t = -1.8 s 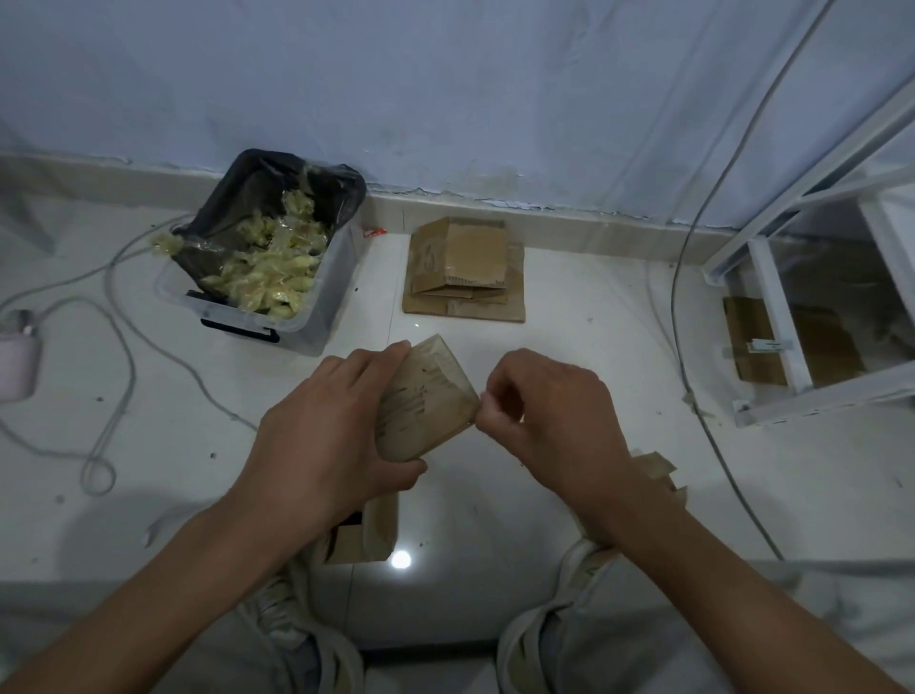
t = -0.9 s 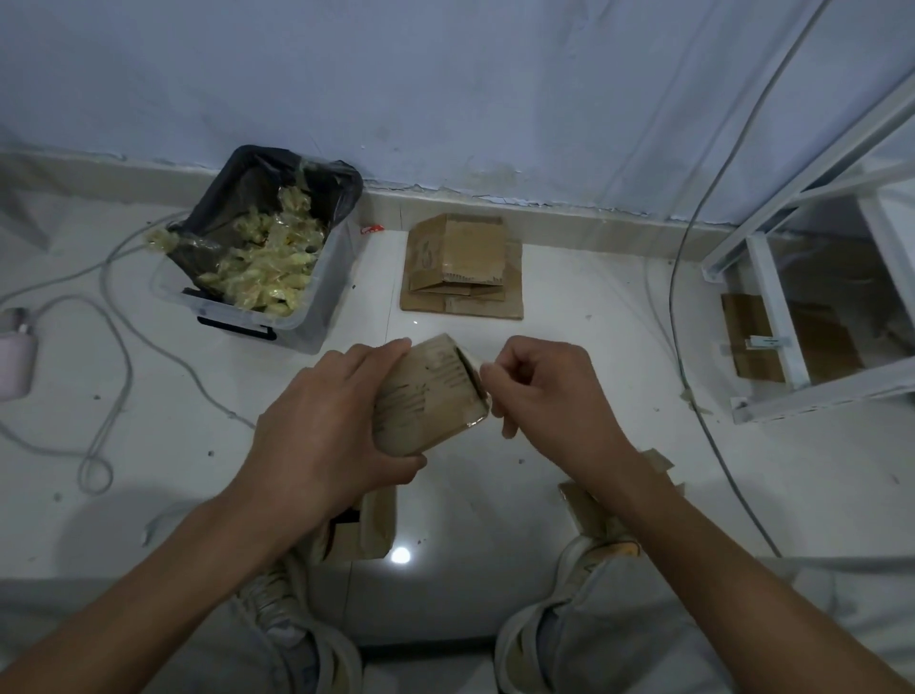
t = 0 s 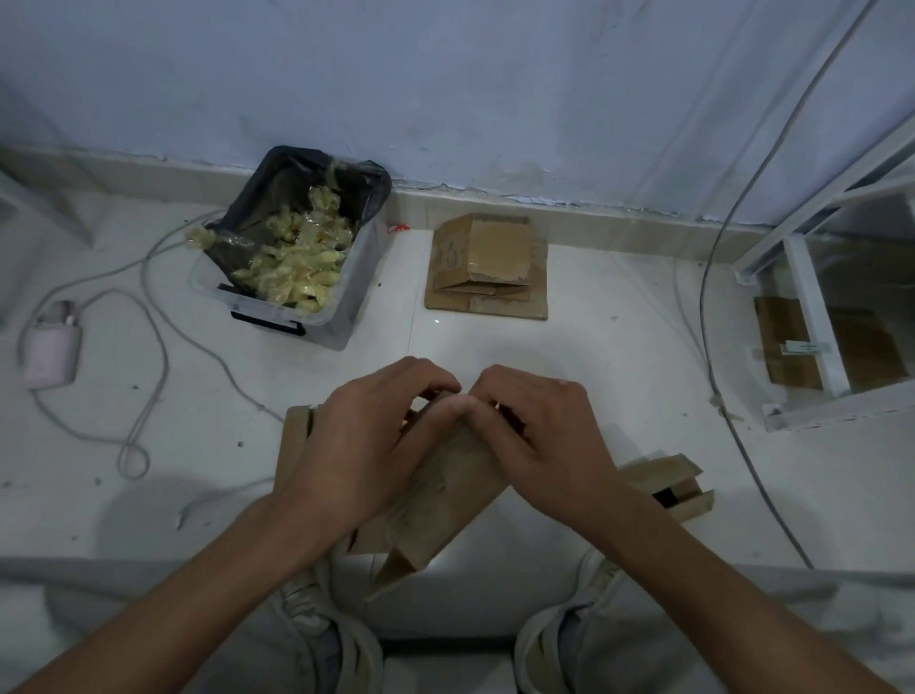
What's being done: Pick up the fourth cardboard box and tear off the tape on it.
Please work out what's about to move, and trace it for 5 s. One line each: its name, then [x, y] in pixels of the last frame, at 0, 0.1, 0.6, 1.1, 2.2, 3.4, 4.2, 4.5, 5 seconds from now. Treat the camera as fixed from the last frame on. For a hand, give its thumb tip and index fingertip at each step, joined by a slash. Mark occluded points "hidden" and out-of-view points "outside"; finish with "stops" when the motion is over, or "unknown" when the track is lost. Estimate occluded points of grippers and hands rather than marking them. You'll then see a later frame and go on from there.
small brown cardboard box: [440, 486] [441, 486] [442, 497] [497, 479] [462, 446] [415, 409] [434, 426] [434, 420] [406, 397]
strip of clear yellowish tape: hidden hidden hidden [469, 391] [467, 364] [466, 402] [464, 381] [473, 385] [484, 388]
left hand: [457, 397]/[456, 387] [456, 395]/[458, 378] [403, 457]/[409, 434] [441, 382]/[437, 425] [432, 349]/[417, 347] [448, 448]/[416, 297] [466, 473]/[437, 318] [466, 466]/[422, 321] [433, 496]/[438, 360]
right hand: [470, 387]/[471, 412] [477, 383]/[478, 411] [465, 403]/[472, 424] [490, 381]/[480, 389] [513, 366]/[501, 383] [468, 402]/[475, 417] [460, 399]/[476, 394] [487, 385]/[485, 407] [499, 365]/[495, 404]

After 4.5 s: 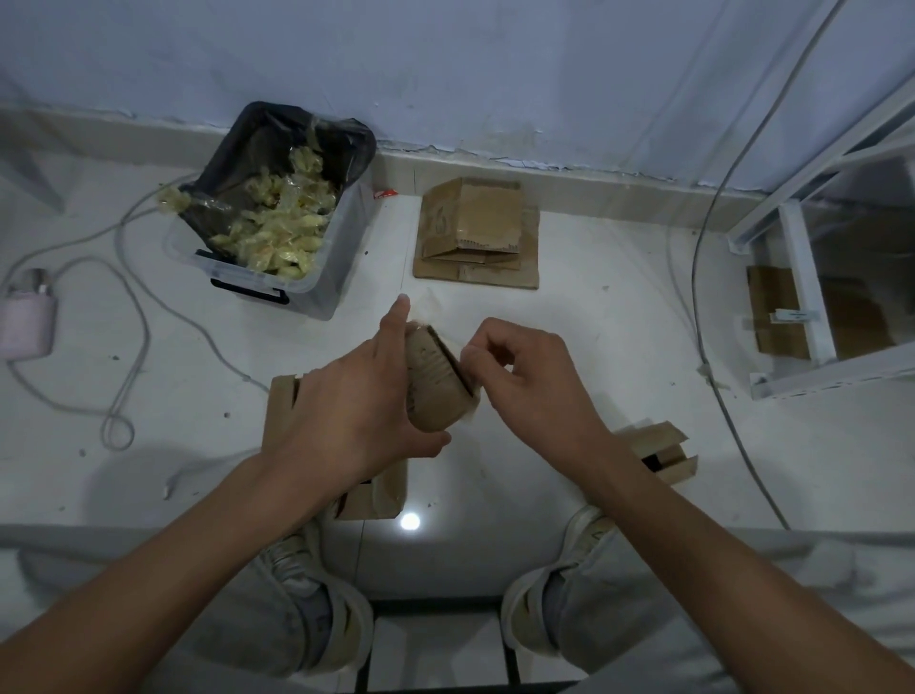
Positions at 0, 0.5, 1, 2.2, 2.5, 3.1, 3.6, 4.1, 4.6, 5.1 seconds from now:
small brown cardboard box: [417, 386] [389, 364] [412, 361] [432, 349] [429, 357] [425, 365] [422, 363] [433, 363] [446, 353] [451, 354]
strip of clear yellowish tape: [457, 351] [469, 354] [484, 332] [474, 355] [510, 316] [506, 320] [501, 323] [514, 323] [516, 314] [506, 322]
left hand: [450, 433]/[404, 285] [418, 464]/[422, 326] [448, 423]/[438, 299] [435, 431]/[439, 348] [423, 440]/[437, 358] [423, 443]/[435, 359] [420, 441]/[432, 352] [422, 452]/[440, 359] [430, 453]/[450, 359] [434, 459]/[453, 361]
right hand: [471, 351]/[469, 374] [484, 330]/[479, 370] [535, 311]/[501, 333] [476, 361]/[481, 369] [525, 321]/[523, 328] [536, 334]/[505, 314] [510, 329]/[507, 326] [541, 302]/[546, 284] [542, 303]/[561, 312] [532, 304]/[544, 329]

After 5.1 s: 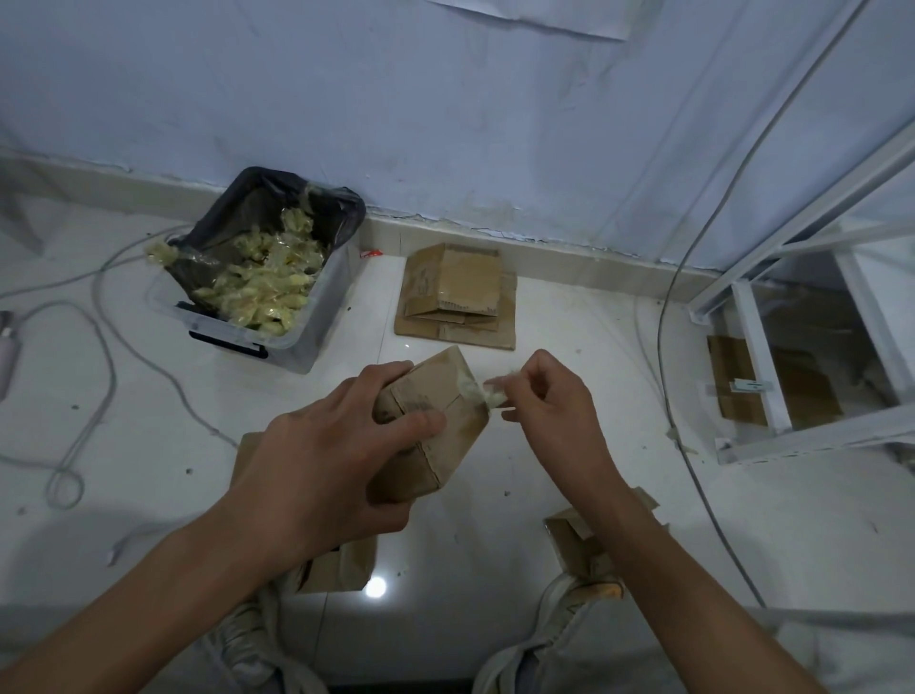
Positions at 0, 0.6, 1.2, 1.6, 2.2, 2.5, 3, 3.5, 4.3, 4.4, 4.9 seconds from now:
small brown cardboard box: [429, 424] [423, 431] [421, 435] [420, 437] [425, 434] [432, 443] [454, 457] [425, 531] [465, 559] [444, 555] [411, 551]
strip of clear yellowish tape: [483, 391] [476, 409] [479, 404] [470, 403] [467, 390] [478, 398] [489, 365] [412, 427] [431, 445] [425, 437] [418, 424]
left hand: [408, 532]/[431, 430] [390, 531]/[429, 438] [388, 537]/[430, 440] [388, 534]/[429, 440] [393, 534]/[432, 436] [400, 542]/[438, 448] [454, 513]/[450, 425] [407, 434]/[396, 437] [394, 450]/[397, 465] [391, 434]/[394, 447] [412, 435]/[408, 448]
right hand: [508, 375]/[519, 399] [488, 406]/[495, 386] [470, 401]/[475, 403] [463, 408]/[476, 406] [471, 387]/[474, 390] [474, 398]/[484, 415] [505, 364]/[517, 375] [434, 457]/[436, 436] [457, 449]/[451, 445] [453, 437]/[453, 443] [432, 438]/[460, 440]

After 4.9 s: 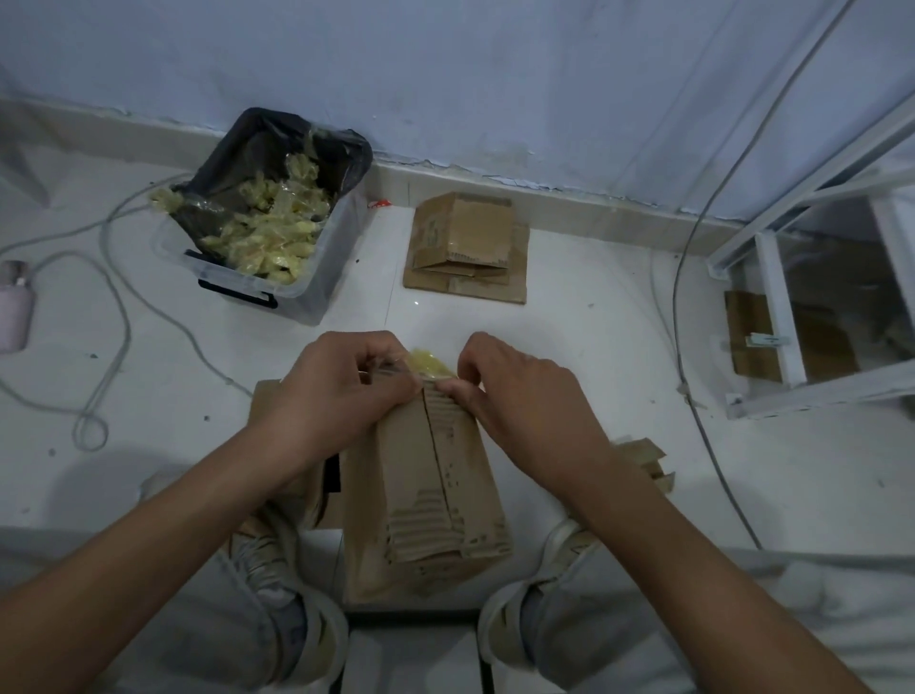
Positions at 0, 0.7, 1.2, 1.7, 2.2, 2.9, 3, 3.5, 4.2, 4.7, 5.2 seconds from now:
small brown cardboard box: [420, 484] [384, 475] [380, 477] [343, 509] [420, 510] [403, 498] [418, 510] [390, 452] [405, 391] [392, 379] [399, 372]
strip of clear yellowish tape: [426, 363] [393, 367] [405, 361] [400, 399] [412, 369] [418, 389] [423, 388] [431, 372] [459, 377] [469, 372] [482, 372]
left hand: [420, 373]/[416, 386] [380, 370]/[387, 378] [405, 369]/[417, 380] [401, 407]/[416, 431] [429, 388]/[440, 395] [431, 404]/[422, 387] [434, 404]/[423, 387] [430, 346]/[426, 325] [437, 447]/[410, 350] [432, 428]/[391, 335] [431, 423]/[395, 324]
right hand: [440, 377]/[468, 380] [417, 391]/[429, 390] [438, 378]/[446, 391] [435, 389]/[444, 394] [450, 371]/[440, 377] [447, 381]/[431, 381] [455, 378]/[436, 380] [448, 368]/[455, 386] [471, 359]/[479, 378] [484, 350]/[464, 345] [496, 351]/[452, 362]

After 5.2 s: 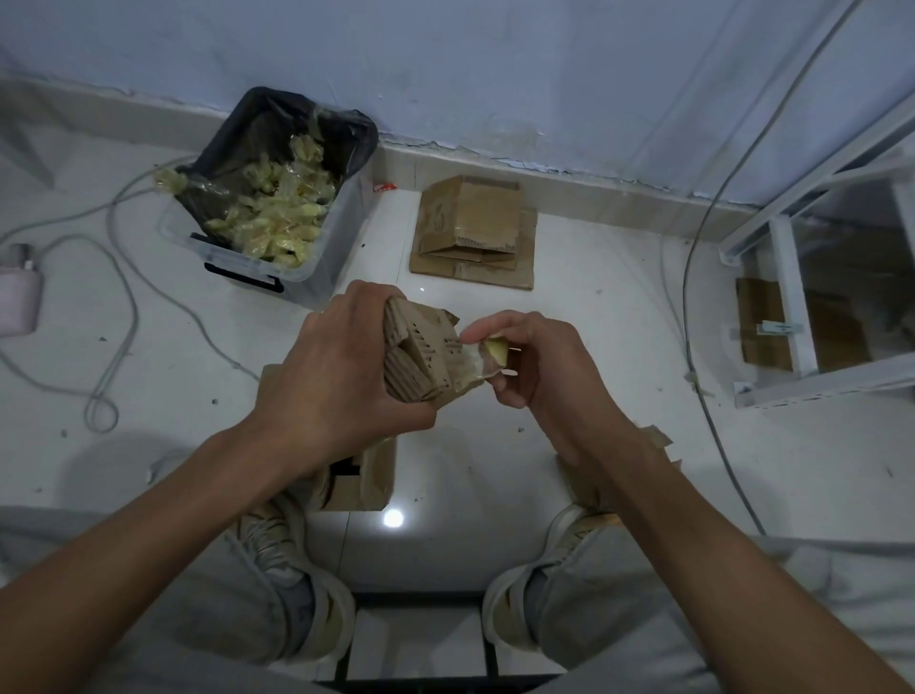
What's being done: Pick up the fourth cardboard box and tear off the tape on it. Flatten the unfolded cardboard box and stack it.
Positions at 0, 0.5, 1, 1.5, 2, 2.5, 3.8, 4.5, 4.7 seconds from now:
small brown cardboard box: [409, 355] [407, 349] [402, 340] [406, 343] [388, 338] [241, 274] [219, 295] [486, 365] [510, 386]
strip of clear yellowish tape: [493, 356] [475, 362] [461, 345] [467, 381] [434, 376] [312, 273] hidden hidden hidden
left hand: [441, 406]/[405, 307] [433, 404]/[402, 294] [443, 387]/[398, 292] [437, 396]/[403, 297] [418, 385]/[375, 283] [285, 321]/[206, 229] [262, 268]/[187, 243] [452, 300]/[470, 330] [480, 335]/[491, 342]
right hand: [508, 335]/[463, 346] [484, 344]/[483, 348] [463, 341]/[457, 338] [458, 349]/[471, 361] [427, 359]/[438, 361] [319, 271]/[315, 291] [311, 239]/[311, 256] [523, 335]/[549, 306] [525, 379]/[565, 334]

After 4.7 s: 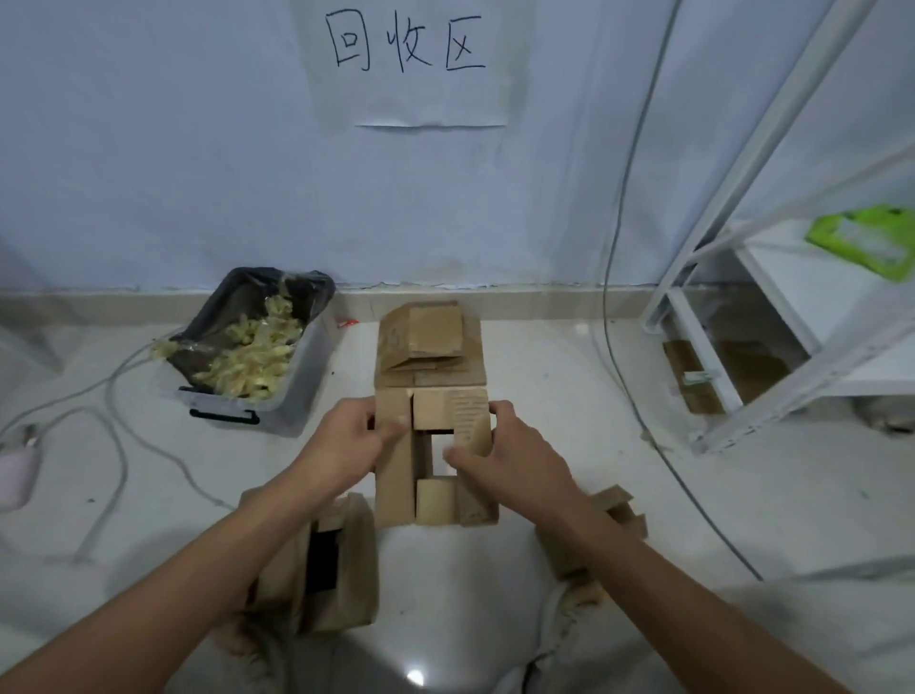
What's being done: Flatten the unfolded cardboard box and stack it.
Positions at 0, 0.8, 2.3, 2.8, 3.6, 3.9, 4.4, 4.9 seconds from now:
small brown cardboard box: [436, 455] [387, 465] [381, 402] [386, 400] [370, 393] [400, 401] [411, 322] [427, 344]
left hand: [402, 415]/[413, 420] [366, 416]/[361, 439] [365, 448]/[342, 355] [364, 454]/[340, 356] [333, 390]/[347, 385] [356, 384]/[358, 387] [402, 338]/[376, 302] [411, 359]/[400, 332]
right hand: [443, 445]/[479, 405] [433, 396]/[434, 408] [411, 397]/[443, 388] [460, 381]/[478, 395] [431, 368]/[473, 333] [449, 387]/[464, 380] [444, 331]/[446, 314] [452, 351]/[459, 341]

